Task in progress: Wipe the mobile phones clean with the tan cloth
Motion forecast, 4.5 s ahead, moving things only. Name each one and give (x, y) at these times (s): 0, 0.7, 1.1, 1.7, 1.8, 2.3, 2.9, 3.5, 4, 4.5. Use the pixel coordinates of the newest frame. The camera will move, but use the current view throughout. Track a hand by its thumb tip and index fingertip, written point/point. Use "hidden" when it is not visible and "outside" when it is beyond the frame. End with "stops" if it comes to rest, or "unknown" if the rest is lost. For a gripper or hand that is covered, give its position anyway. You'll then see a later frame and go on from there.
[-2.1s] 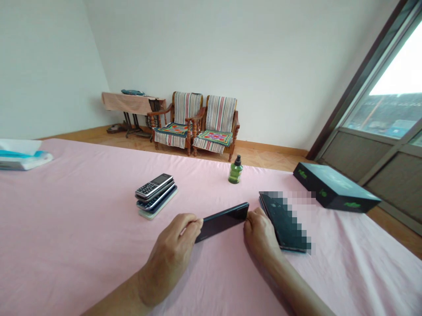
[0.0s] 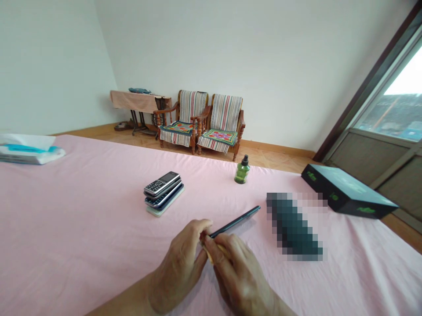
dark blue smartphone: (232, 225) (235, 224) (233, 221) (227, 225) (226, 226) (227, 224) (228, 224) (225, 222) (220, 220) (225, 217)
tan cloth: (214, 251) (215, 242) (249, 211) (256, 215) (254, 219) (255, 214) (261, 213) (255, 224) (260, 220) (263, 228)
left hand: (204, 241)/(212, 225) (209, 242)/(214, 238) (212, 237)/(220, 239) (201, 224)/(206, 225) (201, 224)/(206, 226) (201, 223)/(205, 224) (200, 222)/(204, 224) (198, 221)/(200, 221) (195, 215)/(196, 214) (202, 240)/(212, 211)
right hand: (214, 261)/(202, 237) (225, 252)/(210, 232) (255, 218)/(245, 205) (260, 218)/(251, 209) (256, 220)/(247, 210) (258, 218)/(249, 206) (261, 215)/(253, 211) (254, 224)/(252, 234) (250, 214)/(255, 228) (255, 209)/(260, 223)

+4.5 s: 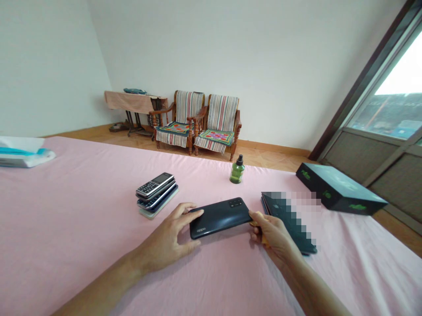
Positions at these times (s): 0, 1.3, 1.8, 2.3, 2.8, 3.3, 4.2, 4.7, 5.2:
dark blue smartphone: (219, 218) (223, 225) (225, 236) (226, 233) (225, 233) (228, 239) (235, 233) stops
tan cloth: (256, 228) (253, 211) (254, 217) (227, 261) (242, 230) (243, 237) (257, 238) (237, 273) (236, 279)
left hand: (195, 242)/(206, 211) (209, 245)/(209, 243) (222, 277)/(222, 245) (224, 272)/(218, 260) (225, 271)/(222, 245) (237, 287)/(226, 259) (221, 269)/(234, 251) (223, 267)/(236, 249) (218, 268)/(232, 249)
right hand: (248, 209)/(254, 222) (248, 205)/(245, 210) (250, 215)/(244, 208) (234, 262)/(219, 252) (243, 232)/(232, 221) (239, 237)/(232, 237) (251, 236)/(247, 237) (242, 277)/(230, 280) (246, 283)/(231, 286)

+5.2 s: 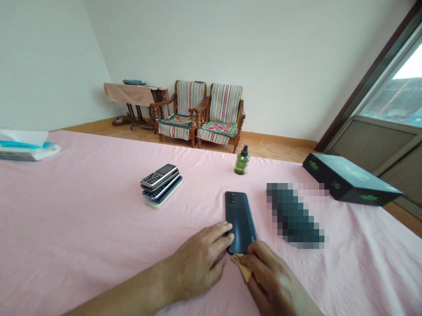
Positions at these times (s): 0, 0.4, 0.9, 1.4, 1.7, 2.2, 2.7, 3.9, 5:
tan cloth: (242, 266) (258, 253) (238, 208) (231, 195) (232, 204) (232, 207) (229, 194) (222, 196) (242, 198)
left hand: (224, 256)/(238, 238) (230, 265)/(236, 243) (228, 257)/(236, 243) (229, 257)/(235, 244) (228, 255)/(236, 245) (225, 257)/(234, 245) (227, 259)/(232, 247) stops
right hand: (251, 270)/(237, 272) (266, 257)/(253, 259) (246, 211)/(235, 213) (238, 197)/(228, 198) (240, 206)/(230, 209) (240, 212)/(230, 215) (235, 196)/(227, 199) (228, 197)/(220, 202) (247, 199)/(236, 198)

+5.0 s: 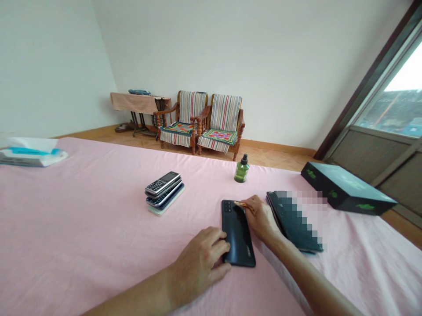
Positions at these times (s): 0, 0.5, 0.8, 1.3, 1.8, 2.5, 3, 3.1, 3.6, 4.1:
tan cloth: (243, 205) (242, 217) (246, 246) (240, 232) (232, 222) (228, 214) (226, 249) (225, 254) (242, 222) (234, 206)
left hand: (228, 268)/(232, 256) (228, 266)/(234, 253) (227, 266)/(235, 251) (228, 265)/(234, 253) (227, 266)/(233, 254) (224, 268)/(226, 232) (225, 270)/(225, 235) (226, 269)/(225, 236) (232, 275)/(230, 233) (234, 274)/(230, 234)
right hand: (247, 207)/(237, 206) (248, 221)/(235, 220) (254, 252)/(237, 245) (250, 237)/(235, 235) (241, 225)/(227, 222) (233, 216)/(223, 213) (235, 253)/(218, 251) (236, 257)/(219, 257) (245, 224)/(235, 224) (240, 209)/(229, 207)

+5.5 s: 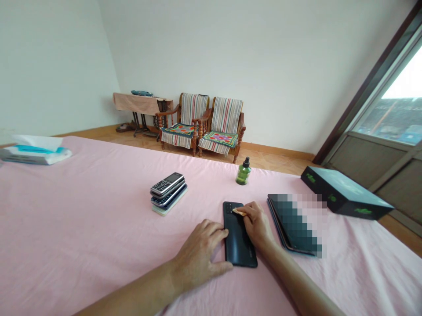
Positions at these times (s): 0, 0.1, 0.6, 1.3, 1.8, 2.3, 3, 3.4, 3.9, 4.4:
dark blue smartphone: (239, 234) (239, 235) (238, 233) (232, 232) (232, 230) (231, 229) (232, 233) stops
tan cloth: (239, 212) (241, 217) (245, 270) (243, 231) (240, 231) (300, 220) (300, 223) (302, 226) (298, 222) (303, 217)
black phone with speckled back: (293, 225) (293, 225) (293, 225) (293, 225) (293, 225) (291, 216) (292, 219) (296, 222) (297, 222) (298, 225)
left hand: (234, 271)/(233, 235) (233, 272)/(233, 235) (237, 270)/(233, 236) (237, 277)/(232, 228) (222, 254)/(232, 230) (220, 252)/(221, 223) (215, 252)/(221, 226) (219, 247)/(221, 224) (221, 256)/(225, 224) (221, 255)/(226, 221)
right hand: (245, 215)/(235, 212) (247, 222)/(235, 217) (249, 273)/(237, 275) (238, 229)/(233, 231) (237, 231)/(234, 235) (295, 224)/(295, 216) (289, 226)/(298, 218) (291, 228)/(299, 219) (296, 224)/(295, 226) (302, 216)/(295, 220)

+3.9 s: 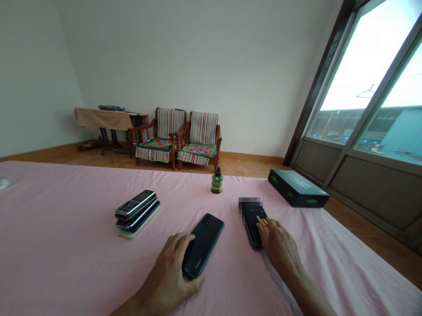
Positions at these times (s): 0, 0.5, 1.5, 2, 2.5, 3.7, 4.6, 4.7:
dark blue smartphone: (203, 244) (203, 243) (222, 239) (253, 213) (259, 221) stops
tan cloth: (263, 222) (267, 216) (278, 217) (277, 217) (275, 216) (252, 238) stops
black and silver keypad phone: (135, 203) (135, 203) (135, 203) (135, 203) (135, 203) (135, 204) (172, 217) (181, 228)
black phone with speckled back: (256, 221) (256, 224) (272, 233) (272, 233) (272, 233) hidden hidden hidden
left hand: (194, 271)/(197, 237) (194, 271)/(198, 233) (218, 256)/(213, 229) (256, 227)/(246, 206) (262, 242)/(245, 211) (137, 204)/(127, 199) (173, 224)/(171, 210) (183, 236)/(183, 223)
right hand: (261, 224)/(262, 226) (266, 216)/(262, 220) (279, 214)/(273, 218) (277, 213)/(271, 217) (272, 213)/(266, 219) (251, 242)/(243, 235) (250, 245)/(242, 237) (250, 245)/(242, 237)

